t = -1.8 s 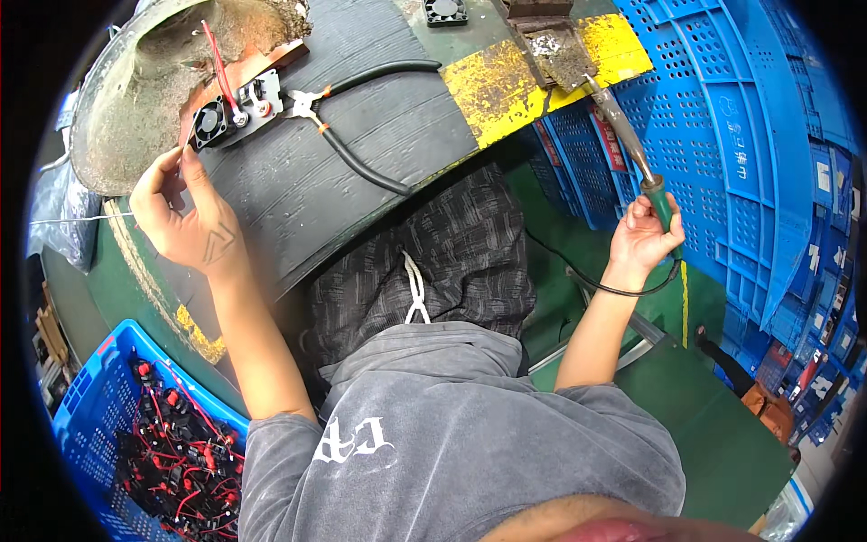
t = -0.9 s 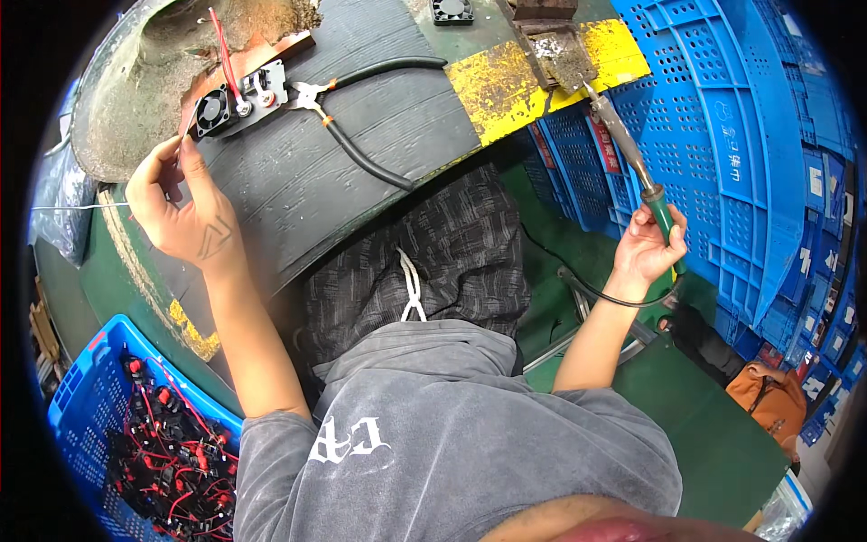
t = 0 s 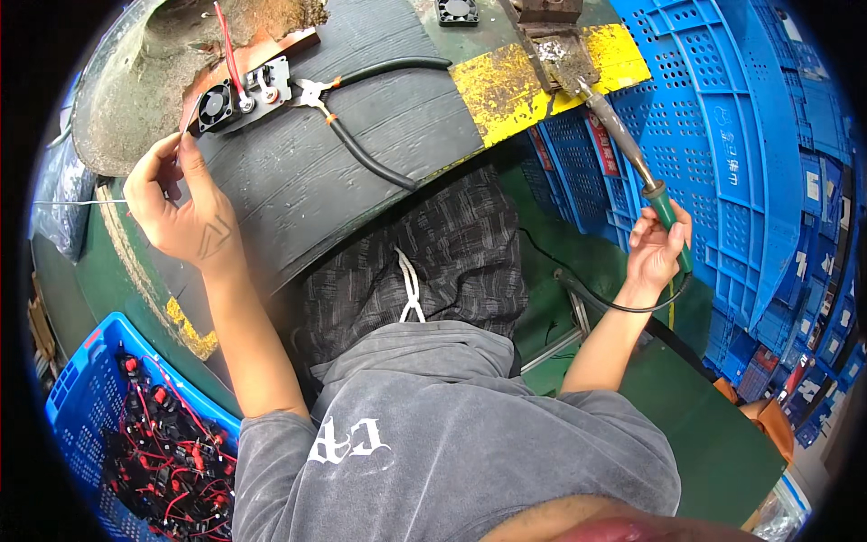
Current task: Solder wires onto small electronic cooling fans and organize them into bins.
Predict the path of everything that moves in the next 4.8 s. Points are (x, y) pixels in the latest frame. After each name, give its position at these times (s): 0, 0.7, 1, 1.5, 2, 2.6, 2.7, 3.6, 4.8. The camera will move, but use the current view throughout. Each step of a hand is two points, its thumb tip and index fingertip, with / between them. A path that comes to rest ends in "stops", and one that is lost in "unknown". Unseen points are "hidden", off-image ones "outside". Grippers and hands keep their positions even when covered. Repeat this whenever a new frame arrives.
green-handled soldering iron: (642, 168) (656, 172) (659, 171) (669, 173) (687, 160) (636, 157) (632, 153) (622, 157) (523, 84)
silver solder wire: (102, 201) (102, 201) (104, 205) (101, 209) (104, 210) (102, 206) (103, 207) (103, 207) (114, 274)
left hand: (190, 133)/(179, 137) (189, 133)/(179, 136) (188, 133)/(179, 136) (189, 135)/(178, 138) (190, 135)/(179, 134) (188, 135)/(179, 138) (187, 136)/(178, 139) (187, 136)/(177, 139) (188, 233)/(184, 235)
right hand: (685, 227)/(669, 200) (679, 239)/(680, 231) (678, 241)/(681, 246) (685, 250)/(692, 258) (713, 228)/(711, 199) (671, 208)/(656, 199) (663, 205)/(649, 213) (655, 208)/(644, 214) (604, 136)/(580, 114)

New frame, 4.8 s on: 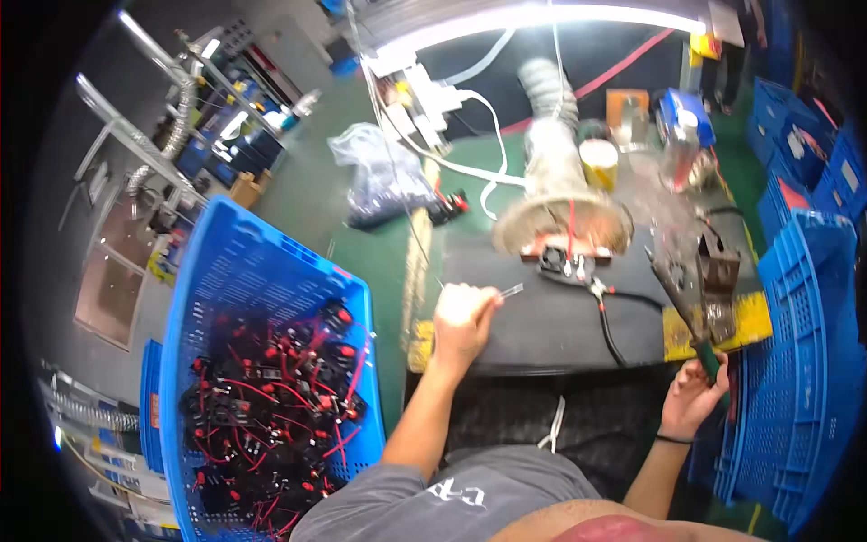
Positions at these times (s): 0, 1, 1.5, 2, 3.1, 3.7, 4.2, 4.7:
green-handled soldering iron: (692, 325) (738, 365) (728, 338) (716, 321) (712, 322) (722, 326) (726, 341) (725, 346)
silver solder wire: (431, 268) (482, 380) (451, 364) (442, 354) (437, 287) stops
black fan assembly with red wire: hidden hidden hidden hidden (268, 298) (314, 294) (545, 308) (546, 308)
left hand: (497, 299)/(498, 297) (538, 406)/(536, 404) (507, 397)/(501, 392) (492, 379)/(492, 369) (265, 309)/(259, 303) (262, 318)/(285, 295) (546, 335)/(553, 312) (527, 287)/(534, 290)
right hand: (725, 366)/(716, 349) (756, 417)/(751, 402) (753, 391)/(742, 374) (748, 362)/(732, 350) (744, 358)/(727, 348) (753, 370)/(736, 356) (755, 389)/(740, 372) (753, 388)/(739, 374)

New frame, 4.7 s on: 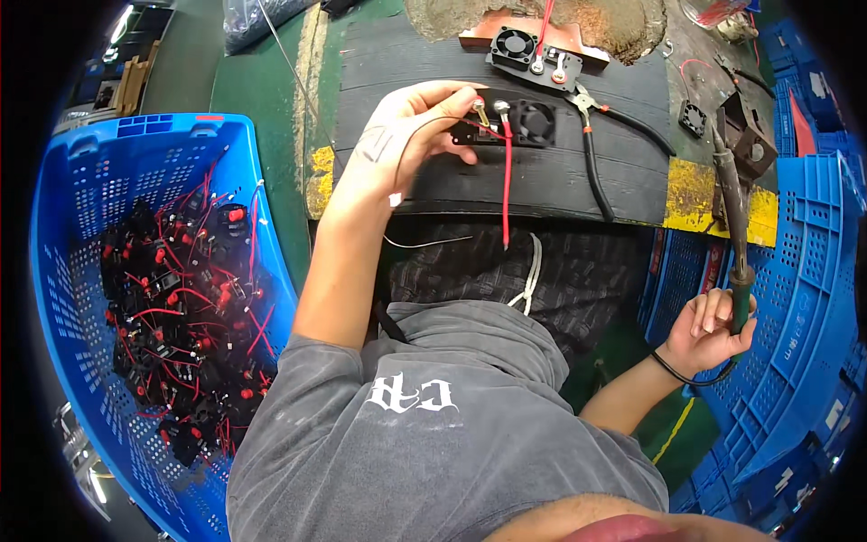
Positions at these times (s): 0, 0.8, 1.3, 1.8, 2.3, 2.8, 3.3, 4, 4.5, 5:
black fan assembly with red wire: (534, 58) (539, 60) (539, 92) (238, 71) (338, 17) (330, 26) stops
black fan assembly with red wire: (504, 123) (483, 125) (483, 125) (483, 125) (483, 125) (483, 125) (485, 120) (483, 140) (455, 127) (524, 77)
left hand: (474, 91)/(485, 96) (503, 56)/(523, 22) (486, 112)/(514, 51) (229, 95)/(214, 66) (324, 36)/(321, 3) (351, 92)/(346, 66) (476, 151)/(453, 96) (465, 107)/(519, 73) (441, 150)/(456, 94) (507, 101)/(498, 50)

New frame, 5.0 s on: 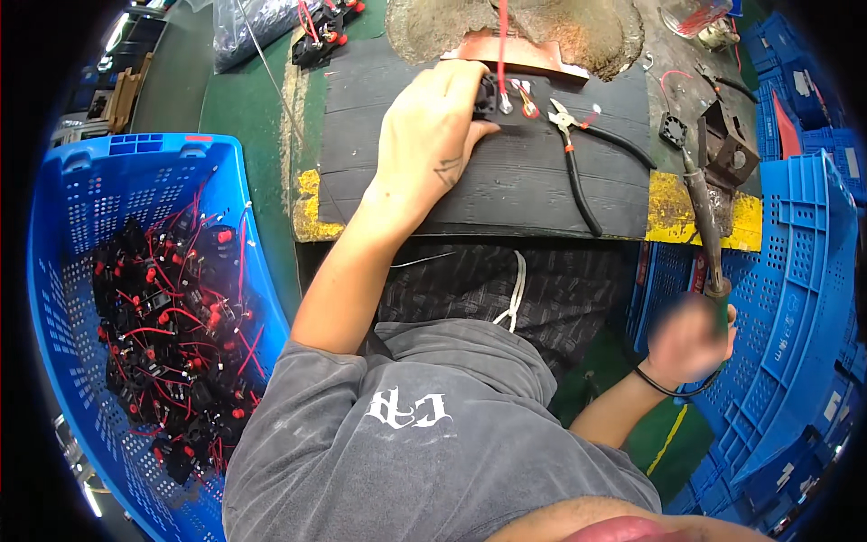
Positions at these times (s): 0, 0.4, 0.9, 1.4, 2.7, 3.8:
black fan assembly with red wire: (507, 99) (506, 91) (504, 78) (503, 86) stops
left hand: (490, 122)/(482, 72) (489, 118)/(472, 59) (502, 108)/(484, 57) (490, 103)/(485, 61) (491, 44)/(488, 42) (474, 86)/(511, 51)

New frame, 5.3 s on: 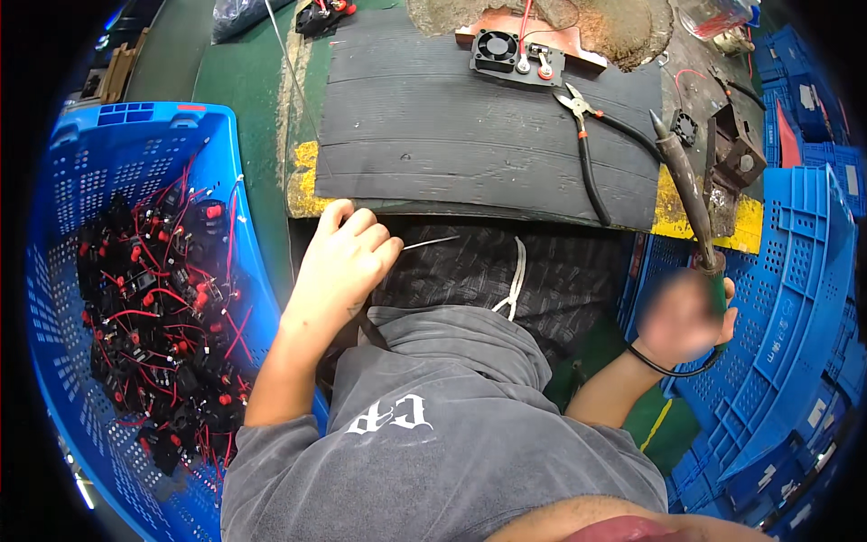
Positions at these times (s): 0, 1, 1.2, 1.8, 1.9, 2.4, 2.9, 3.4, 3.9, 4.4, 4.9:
green-handled soldering iron: (703, 237) (689, 197) (683, 174) (670, 159) (670, 158) (672, 156) (674, 154) stops
silver solder wire: (306, 108) (369, 79) (371, 86) (380, 88) (381, 88) (385, 87) (388, 87) (391, 86) stops
left hand: (387, 258)/(395, 242) (484, 76)/(484, 60) (479, 77)/(479, 58) (483, 72)/(489, 54) unknown
right hand: (738, 317)/(726, 280) (749, 276)/(725, 217) (750, 245)/(718, 192) (749, 214)/(708, 170) (749, 213)/(708, 171) (753, 216)/(711, 170) (754, 210)/(713, 166) (754, 207)/(713, 162) stops

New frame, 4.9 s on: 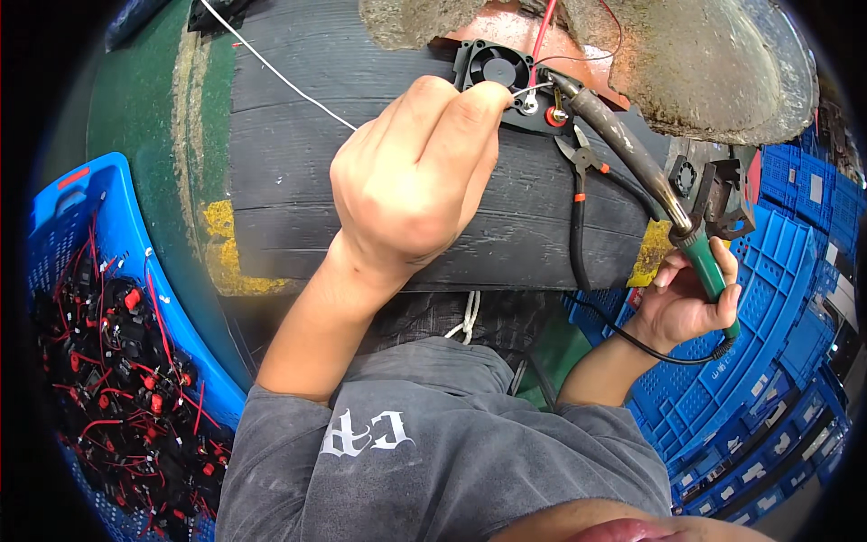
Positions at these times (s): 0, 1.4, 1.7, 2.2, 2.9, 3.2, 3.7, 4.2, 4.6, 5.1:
green-handled soldering iron: (672, 206) (669, 213) (659, 214) (666, 221) (709, 315) (715, 304) (724, 272) (725, 251) stops
silver solder wire: (329, 112) (341, 110) (344, 105) (326, 126) (308, 101) (302, 100) (305, 100) (300, 94) (290, 117) (302, 106)
left hand: (480, 113)/(495, 94) (475, 127)/(500, 104) (469, 115)/(500, 98) (478, 134)/(495, 118) (440, 110)/(440, 65) (438, 108)/(433, 57) (437, 112)/(434, 59) (433, 107)/(434, 65) (450, 118)/(466, 56) (490, 111)/(480, 38)
right hand: (741, 293)/(711, 233) (728, 294)/(705, 239) (718, 292)/(695, 235) (714, 303)/(698, 247) (706, 379)/(709, 341) (714, 364)/(715, 326) (714, 310)/(725, 287) (698, 276)/(725, 262) (722, 337)/(740, 326) (566, 241)/(636, 176)

